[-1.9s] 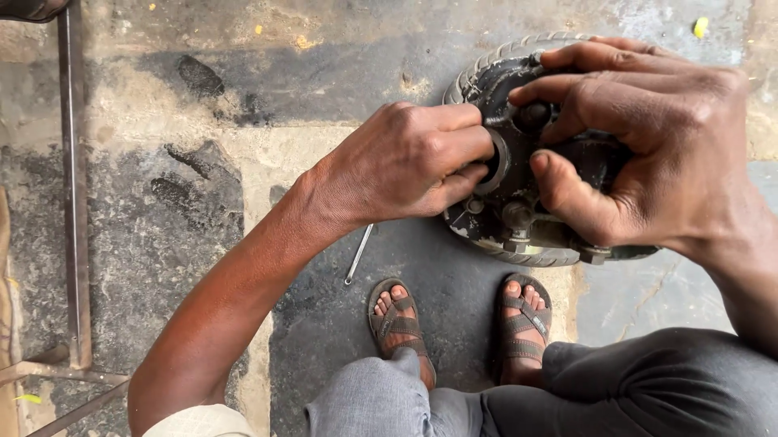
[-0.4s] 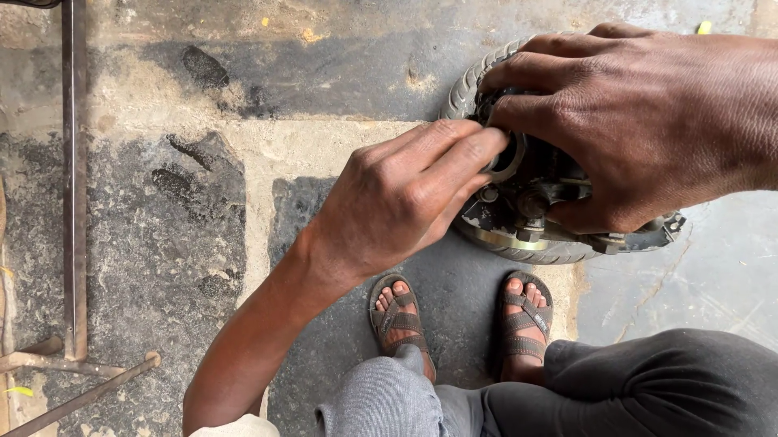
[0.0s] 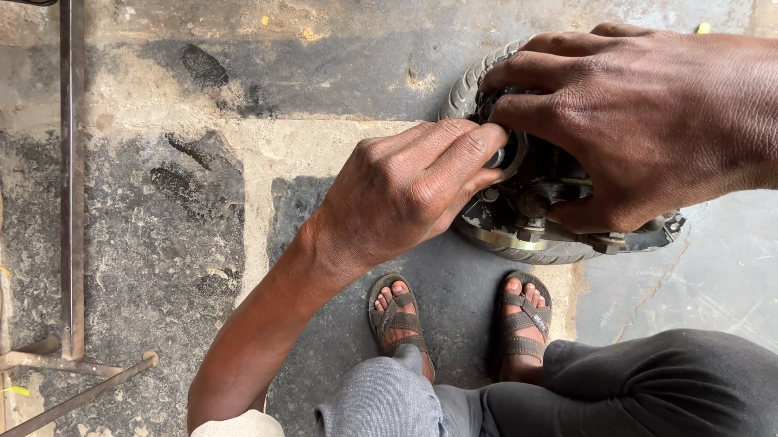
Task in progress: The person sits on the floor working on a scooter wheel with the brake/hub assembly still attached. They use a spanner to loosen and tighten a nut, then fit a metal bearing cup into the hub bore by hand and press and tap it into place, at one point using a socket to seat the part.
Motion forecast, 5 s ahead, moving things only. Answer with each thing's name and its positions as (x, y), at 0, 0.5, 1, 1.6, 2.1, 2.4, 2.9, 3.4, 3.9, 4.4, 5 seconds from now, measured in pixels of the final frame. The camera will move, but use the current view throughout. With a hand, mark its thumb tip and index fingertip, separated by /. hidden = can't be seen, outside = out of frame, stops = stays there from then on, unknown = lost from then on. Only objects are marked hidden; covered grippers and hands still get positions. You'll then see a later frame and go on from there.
small round threaded metal cap: (496, 158) (399, 129) hidden hidden hidden hidden hidden (402, 172) (475, 163) (484, 162) (484, 156)
left hand: (495, 180)/(499, 135) (428, 133)/(434, 130) (496, 148)/(495, 141) (495, 152)/(495, 133) (492, 152)/(484, 141) (491, 157)/(480, 149) (483, 152)/(480, 143) (427, 191)/(428, 159) (479, 185)/(485, 144) (484, 180)/(498, 145) (505, 179)/(476, 150)
right hand: (559, 211)/(497, 111) (569, 210)/(492, 87) (572, 212)/(517, 65) (568, 214)/(521, 68) (564, 216)/(542, 87) (558, 214)/(539, 87) (554, 211)/(530, 75) (560, 228)/(505, 124) (556, 224)/(510, 112) (552, 226)/(508, 111) (553, 224)/(513, 116)

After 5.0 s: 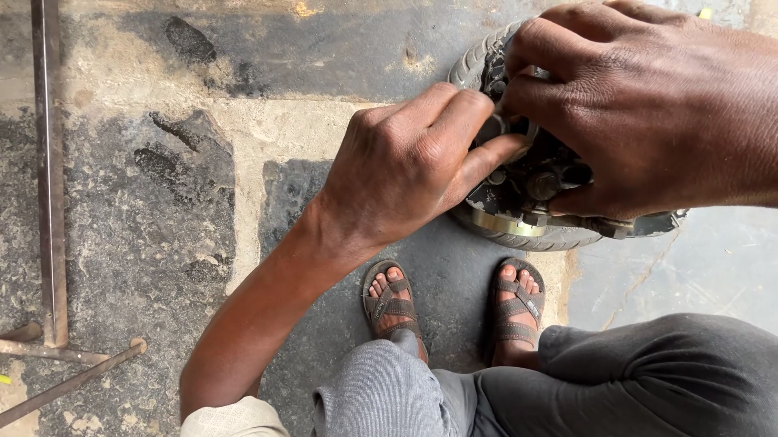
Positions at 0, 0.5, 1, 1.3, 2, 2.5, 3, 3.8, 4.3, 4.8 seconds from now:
small round threaded metal cap: (492, 127) hidden hidden hidden (437, 125) (480, 121) (492, 117) hidden hidden hidden
left hand: (513, 151)/(485, 120) (505, 134)/(490, 110) (500, 129)/(502, 110) (499, 137)/(500, 113) (468, 145)/(450, 115) (501, 139)/(485, 106) (501, 140)/(499, 99) (498, 132)/(497, 117) (496, 132)/(489, 120) (491, 123)/(487, 110)
right hand: (556, 202)/(519, 91) (566, 200)/(534, 30) (562, 205)/(536, 50) (564, 206)/(532, 55) (566, 212)/(530, 68) (568, 214)/(527, 70) (561, 211)/(527, 73) (554, 207)/(530, 62) (559, 200)/(544, 39) (557, 203)/(546, 61)

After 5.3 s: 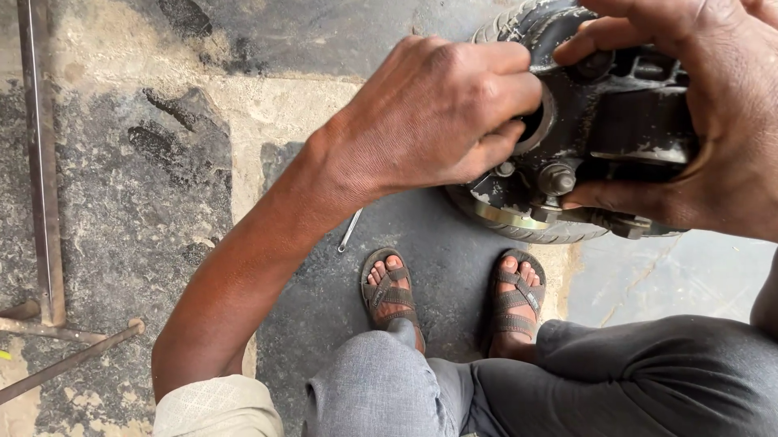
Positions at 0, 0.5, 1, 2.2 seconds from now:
left hand: (517, 120)/(512, 104) (497, 116)/(510, 110) (478, 116)/(506, 109) (537, 118)/(525, 77)
right hand: (581, 205)/(582, 3) (582, 208)/outside (579, 211)/(546, 65) unknown

